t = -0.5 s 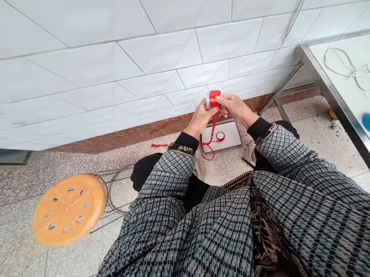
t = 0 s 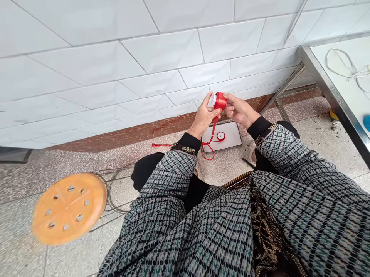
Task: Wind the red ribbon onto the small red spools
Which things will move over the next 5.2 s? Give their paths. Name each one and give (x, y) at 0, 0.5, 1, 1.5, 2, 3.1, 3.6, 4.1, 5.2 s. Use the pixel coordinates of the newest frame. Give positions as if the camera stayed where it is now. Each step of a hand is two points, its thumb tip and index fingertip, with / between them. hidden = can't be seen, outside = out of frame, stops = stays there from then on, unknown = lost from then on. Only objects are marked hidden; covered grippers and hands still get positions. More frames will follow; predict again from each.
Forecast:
white spool wound with red ribbon: (219, 101) (218, 100) (219, 99) (218, 101) (220, 97) (226, 128) (216, 107) (214, 104) (213, 104)
loose red ribbon: (213, 132) (213, 133) (214, 133) (211, 133) (215, 133) (225, 166) (215, 141) (215, 138) (214, 138)
left hand: (223, 109)/(215, 94) (223, 107)/(215, 95) (223, 105)/(211, 91) (225, 110)/(215, 93) (226, 101)/(221, 96) (235, 138)/(225, 125) (221, 113)/(211, 99) (219, 110)/(210, 101) (217, 106)/(212, 104)
right hand: (222, 95)/(223, 97) (218, 95)/(220, 98) (221, 93)/(225, 98) (223, 95)/(223, 95) (214, 91)/(224, 101) (225, 124)/(229, 135) (219, 102)/(219, 102) (212, 99)/(215, 103) (206, 100)/(214, 108)

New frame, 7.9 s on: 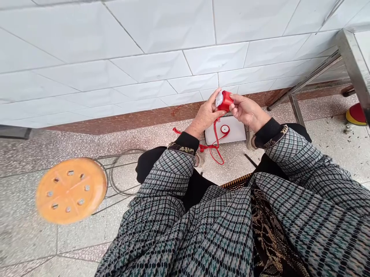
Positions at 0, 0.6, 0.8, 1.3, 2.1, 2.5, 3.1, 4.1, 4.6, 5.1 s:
left hand: (225, 113)/(222, 91) (227, 106)/(221, 93) (229, 107)/(221, 92) (230, 110)/(225, 97) (226, 105)/(224, 98) (231, 109)/(225, 99) (232, 110)/(225, 96) (228, 109)/(222, 96) (230, 112)/(222, 95) (228, 107)/(224, 99)
right hand: (228, 95)/(228, 95) (221, 89)/(227, 98) (226, 92)/(227, 94) (227, 93)/(229, 95) (217, 94)/(223, 100) (226, 93)/(229, 96) (225, 94)/(228, 97) (219, 92)/(224, 100) (225, 94)/(227, 97) (219, 94)/(224, 103)

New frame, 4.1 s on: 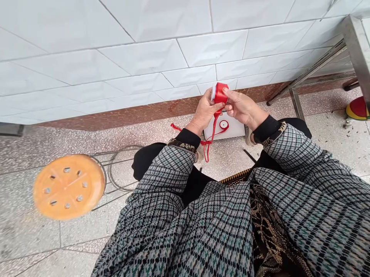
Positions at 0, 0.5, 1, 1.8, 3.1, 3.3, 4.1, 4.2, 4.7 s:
white spool wound with red ribbon: (220, 93) (223, 96) (221, 93) (223, 91) (216, 97) (212, 94) (211, 93) (213, 94) (217, 97)
loose red ribbon: (213, 132) (213, 133) (213, 131) (213, 138) (211, 139) (211, 138) (206, 138) stops
left hand: (227, 103)/(221, 90) (229, 107)/(220, 88) (227, 102)/(223, 93) (234, 104)/(226, 86) (223, 108)/(211, 85) (222, 103)/(212, 85) (220, 103)/(214, 95) (221, 105)/(215, 97) (224, 109)/(215, 88)
right hand: (217, 85)/(222, 94) (223, 87)/(225, 91) (216, 88)/(222, 97) (224, 82)/(227, 89) (212, 84)/(217, 92) (208, 92)/(213, 98) (204, 90)/(213, 101) (207, 88)/(218, 101) (220, 88)/(220, 92)

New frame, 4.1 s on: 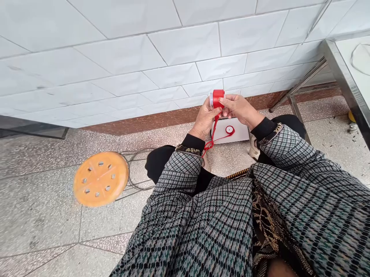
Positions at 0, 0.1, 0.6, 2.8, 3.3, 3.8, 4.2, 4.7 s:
white spool wound with red ribbon: (217, 99) (219, 100) (222, 102) (333, 50) (252, 66) (216, 60) (213, 67) (215, 73)
loose red ribbon: (213, 135) (214, 135) (212, 135) (179, 114) (237, 125) (216, 113) (213, 121) (213, 137)
right hand: (212, 96)/(219, 104) (215, 94)/(222, 104) (225, 95)/(224, 98) (333, 78)/(315, 91) (248, 62)/(250, 71) (215, 70)/(218, 76) (211, 72)/(210, 74) (212, 77)/(212, 81)

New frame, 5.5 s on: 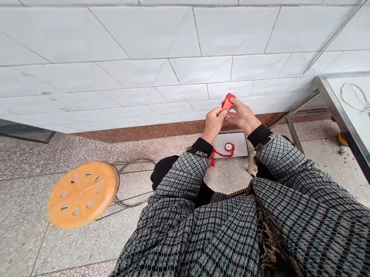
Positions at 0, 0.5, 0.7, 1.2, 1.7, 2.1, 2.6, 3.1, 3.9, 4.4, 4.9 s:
white spool wound with red ribbon: (228, 102) (228, 104) (228, 106) (228, 105) (232, 107) (232, 109) (228, 102) (236, 99) (234, 106) (232, 111) (237, 101)
left hand: (227, 109)/(225, 116) (227, 112)/(221, 103) (229, 117)/(223, 98) (234, 113)/(228, 103) (235, 115)/(227, 100) (236, 118)/(230, 101) (232, 109)/(226, 99) (233, 114)/(230, 115) (229, 115)/(225, 104) (233, 121)/(231, 104) (235, 111)/(230, 107)
right hand: (227, 96)/(229, 100) (229, 99)/(230, 101) (230, 102)/(229, 104) (227, 102)/(229, 109) (234, 100)/(233, 105) (235, 105)/(235, 107) (223, 102)/(226, 110) (236, 91)/(236, 102) (235, 99)/(235, 104) (233, 102)/(234, 108) (236, 94)/(236, 105)

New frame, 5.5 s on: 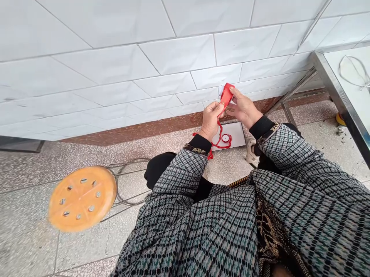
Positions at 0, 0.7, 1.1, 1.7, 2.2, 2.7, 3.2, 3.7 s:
white spool wound with red ribbon: (227, 93) (223, 101) (221, 95) (228, 95) (230, 95) (229, 97) (227, 106) (223, 98)
loose red ribbon: (219, 138) (209, 144) (212, 143) (216, 146) (217, 145) (215, 144) (209, 145) (213, 143)
left hand: (226, 98)/(221, 112) (227, 112)/(219, 91) (226, 101)/(222, 95) (225, 102)/(223, 112) (232, 106)/(227, 117) (228, 107)/(225, 112) (227, 118)/(225, 97) (231, 105)/(223, 95)
right hand: (229, 81)/(228, 92) (224, 93)/(225, 99) (216, 92)/(221, 101) (228, 83)/(229, 95) (231, 84)/(230, 95) (229, 88)/(229, 95) (227, 97)/(227, 102) (218, 97)/(223, 104)

